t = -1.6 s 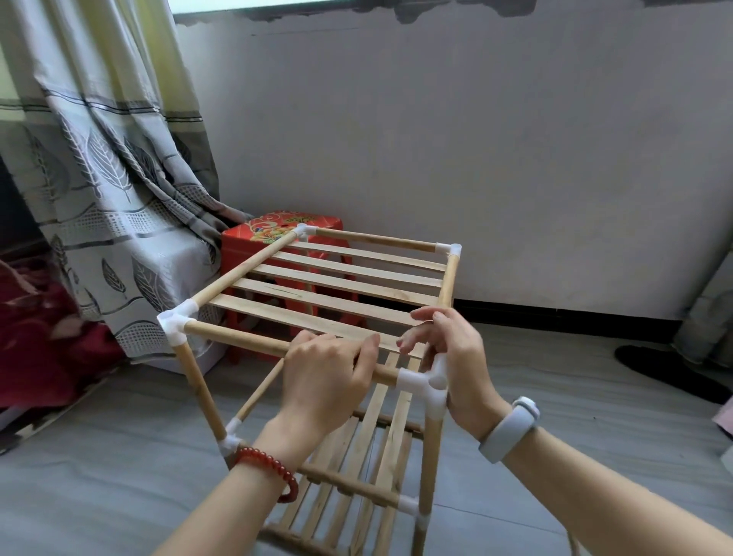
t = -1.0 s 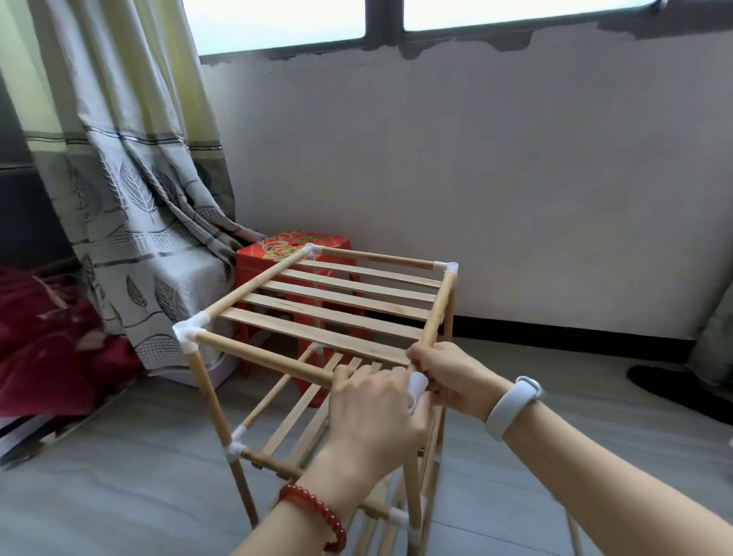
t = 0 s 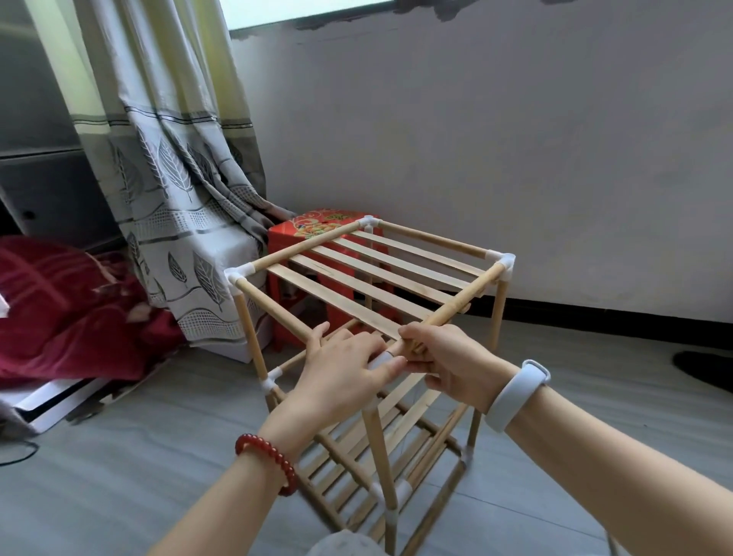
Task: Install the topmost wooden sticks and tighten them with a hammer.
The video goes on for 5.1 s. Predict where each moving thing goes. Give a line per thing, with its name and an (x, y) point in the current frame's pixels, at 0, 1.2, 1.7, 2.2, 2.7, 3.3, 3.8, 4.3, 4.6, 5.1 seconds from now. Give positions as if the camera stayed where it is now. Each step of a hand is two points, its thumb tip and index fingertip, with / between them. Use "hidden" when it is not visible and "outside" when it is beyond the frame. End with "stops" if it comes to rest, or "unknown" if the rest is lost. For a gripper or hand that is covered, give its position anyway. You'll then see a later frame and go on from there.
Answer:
wooden slatted shelf rack: (378, 373) (376, 355) (376, 353) (380, 353) (385, 358) (394, 364) (421, 357) (461, 334) (463, 342) (463, 342)
small wooden mallet: (613, 545) (613, 545) (613, 545) (613, 545) (613, 545) (613, 545) (613, 545) (613, 545) (613, 545) (607, 491)
left hand: (400, 346)/(392, 354) (287, 315)/(298, 321) (295, 310)/(305, 314) (291, 291)/(277, 278) (462, 344)/(428, 340) (520, 335)/(480, 335) (535, 315)/(549, 309) (558, 291)/(564, 258) (531, 348)/(550, 301) (517, 418)/(516, 383)
right hand: (394, 335)/(394, 346) (353, 337)/(353, 327) (351, 334)/(358, 330) (347, 331)/(353, 321) (470, 288)/(468, 301) (505, 274)/(502, 293) (562, 296)/(540, 302) (599, 260)/(577, 265) (620, 309)/(609, 302) (601, 534)/(614, 538)

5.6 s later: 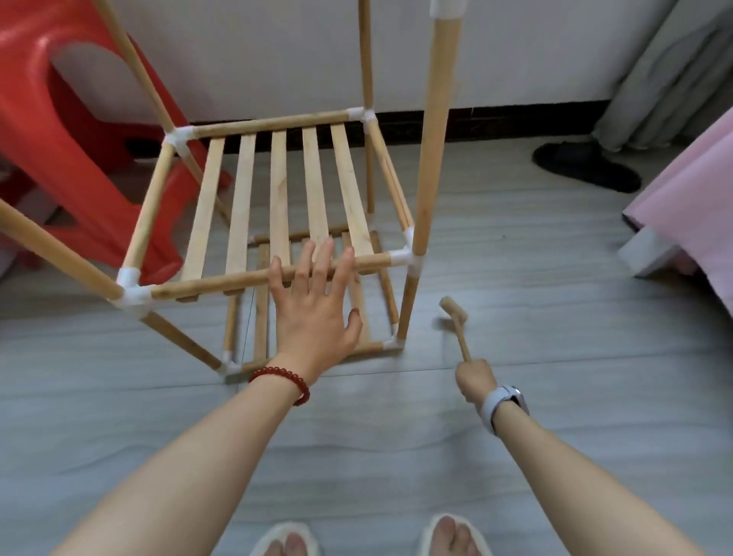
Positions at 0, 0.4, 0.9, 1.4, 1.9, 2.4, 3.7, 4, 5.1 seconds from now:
wooden slatted shelf rack: (281, 212) (281, 212) (281, 212) (281, 212) (249, 177) (257, 154) (93, 42) (97, 118) (186, 157)
small wooden mallet: (460, 332) (535, 211) (543, 62) outside outside outside (467, 13) (300, 181) (269, 250)
left hand: (352, 310)/(345, 248) (389, 269)/(386, 235) outside unknown
right hand: (464, 367)/(458, 372) (564, 278)/(560, 319) (673, 177)/(658, 266) outside/(526, 13) unknown

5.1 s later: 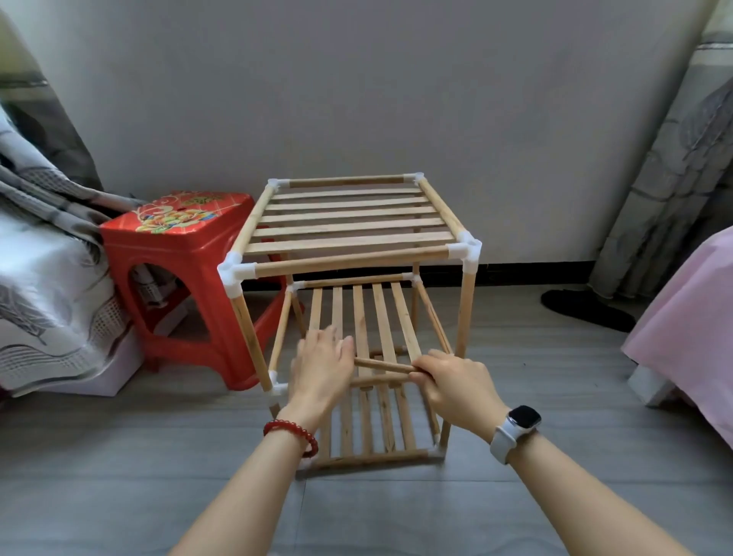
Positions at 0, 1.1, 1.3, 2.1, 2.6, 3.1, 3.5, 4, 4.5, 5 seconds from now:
wooden slatted shelf rack: (355, 321) (434, 330) (452, 325) (444, 318) (442, 319) (439, 318) (440, 320) (438, 324) (437, 321) (466, 314)
small wooden mallet: (381, 365) (659, 263) outside outside (700, 289) (725, 214) outside (662, 294) (573, 320) (612, 269)
left hand: (346, 332)/(338, 327) (532, 300)/(538, 259) (573, 290)/(579, 268) (518, 287)/(512, 276) (520, 291)/(511, 280) (514, 297)/(507, 283) (509, 297)/(506, 281) (508, 302)/(506, 281) (341, 266)/(340, 236) (468, 331)/(500, 289)
right hand: (408, 363)/(404, 363) (625, 241)/(626, 212) (672, 219)/(683, 206) (685, 138)/(714, 143) (635, 212)/(645, 219) (656, 159)/(677, 161) (687, 133)/(699, 140) (575, 243)/(588, 239) (482, 284)/(481, 256) (592, 258)/(603, 238)

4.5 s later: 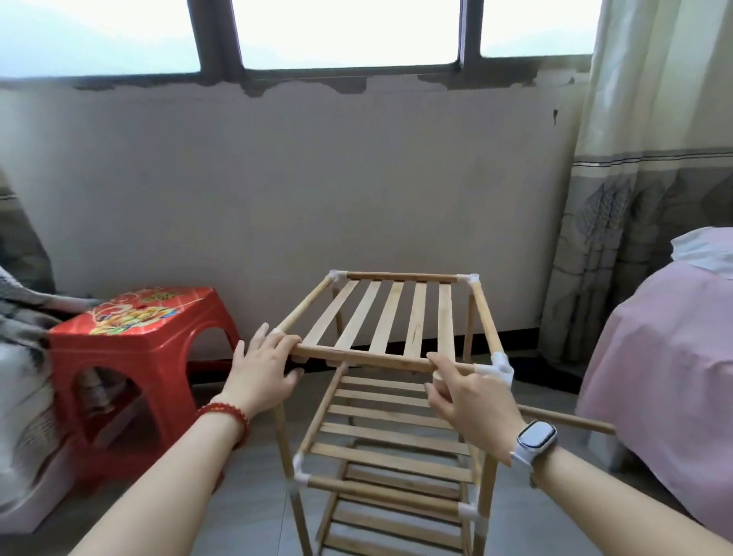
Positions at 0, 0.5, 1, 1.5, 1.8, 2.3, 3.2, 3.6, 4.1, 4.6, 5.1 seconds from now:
wooden slatted shelf rack: (392, 413) (413, 406) (468, 431) (476, 433) (476, 430) (475, 430) (473, 430) (482, 434) (466, 427) (392, 431) (407, 430)
small wooden mallet: (504, 404) (534, 351) (647, 357) (728, 287) (724, 264) outside (726, 291) (583, 388) (536, 380) (534, 345) (596, 306)
left hand: (301, 364)/(299, 335) (414, 426)/(436, 384) (627, 413)/(603, 391) (578, 399)/(581, 400) (583, 403)/(586, 403) (584, 385)/(586, 385) (585, 387)/(583, 382) (508, 380)/(503, 351) (398, 400)/(387, 394) (515, 437)/(499, 408) (521, 410)/(507, 388)
right hand: (425, 376)/(423, 349) (516, 342)/(522, 324) (612, 329)/(628, 338) (661, 247)/(690, 254) (669, 218)/(686, 218) (650, 313)/(665, 320) (695, 257)/(702, 264) (552, 356)/(554, 356) (507, 363)/(518, 371) (511, 324)/(525, 331) (562, 287)/(593, 296)

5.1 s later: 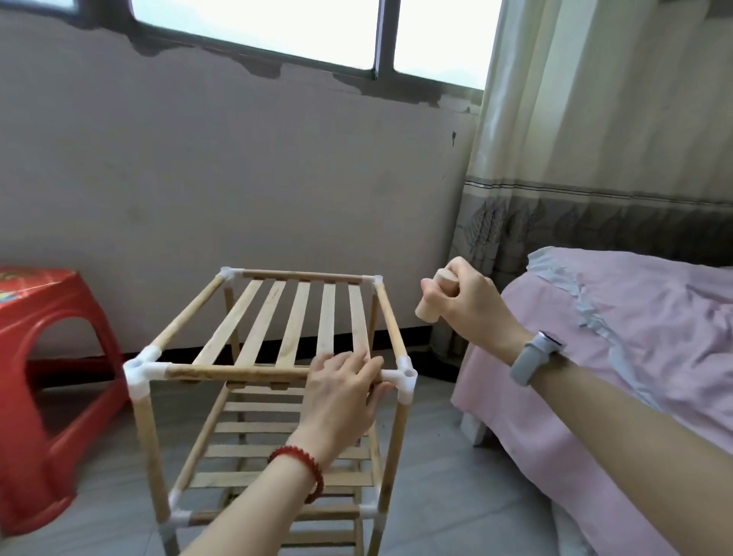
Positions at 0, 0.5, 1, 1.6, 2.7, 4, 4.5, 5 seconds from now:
wooden slatted shelf rack: (281, 418) (279, 420) (281, 414) (278, 415) (271, 431) (319, 421) (303, 442) (307, 447)
small wooden mallet: (447, 300) (470, 368) (462, 272) (447, 283) (335, 348) (473, 439) (506, 529) (509, 400)
left hand: (387, 394)/(378, 374) (386, 386)/(377, 371) (384, 378)/(375, 359) (378, 385)/(369, 370) (182, 395)/(163, 367) (418, 358)/(404, 358) (447, 474)/(439, 469) (410, 470)/(391, 478)
right hand: (422, 283)/(444, 292) (406, 337)/(423, 344) (436, 262)/(450, 275) (428, 256)/(437, 274) (313, 333)/(334, 338) (481, 378)/(480, 389) (483, 460)/(481, 471) (475, 374)/(491, 377)

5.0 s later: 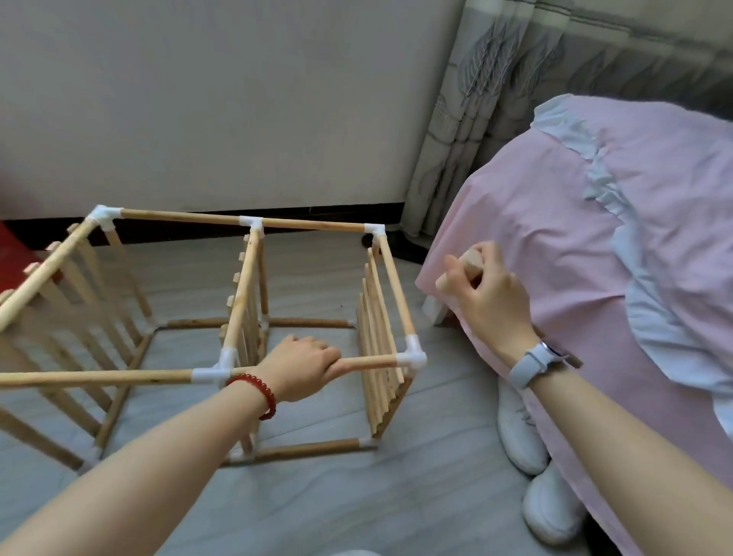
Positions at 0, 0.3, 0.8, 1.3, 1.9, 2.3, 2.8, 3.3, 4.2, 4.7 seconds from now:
wooden slatted shelf rack: (223, 338) (219, 341) (218, 332) (212, 337) (213, 330) (225, 325) (229, 317) (231, 321) (232, 324) (198, 314)
small wooden mallet: (487, 289) (469, 364) (465, 300) (424, 337) (314, 343) (325, 330) (289, 312) (293, 273) (270, 379) (327, 341)
left hand: (352, 362)/(331, 368) (338, 362)/(312, 371) (339, 359)/(312, 368) (339, 357)/(323, 358) (174, 371)/(167, 373) (218, 366)/(202, 374) (236, 361)/(215, 370) (236, 360)/(217, 370) (54, 407)/(67, 392) (190, 418)/(198, 398)
right hand: (447, 253)/(467, 259) (414, 320)/(430, 322) (448, 285)/(463, 298) (403, 323)/(413, 337) (298, 327)/(309, 335) (309, 311)/(320, 316) (259, 300)/(280, 299) (265, 268)/(283, 275) (232, 317)/(243, 319) (293, 285)/(303, 294)

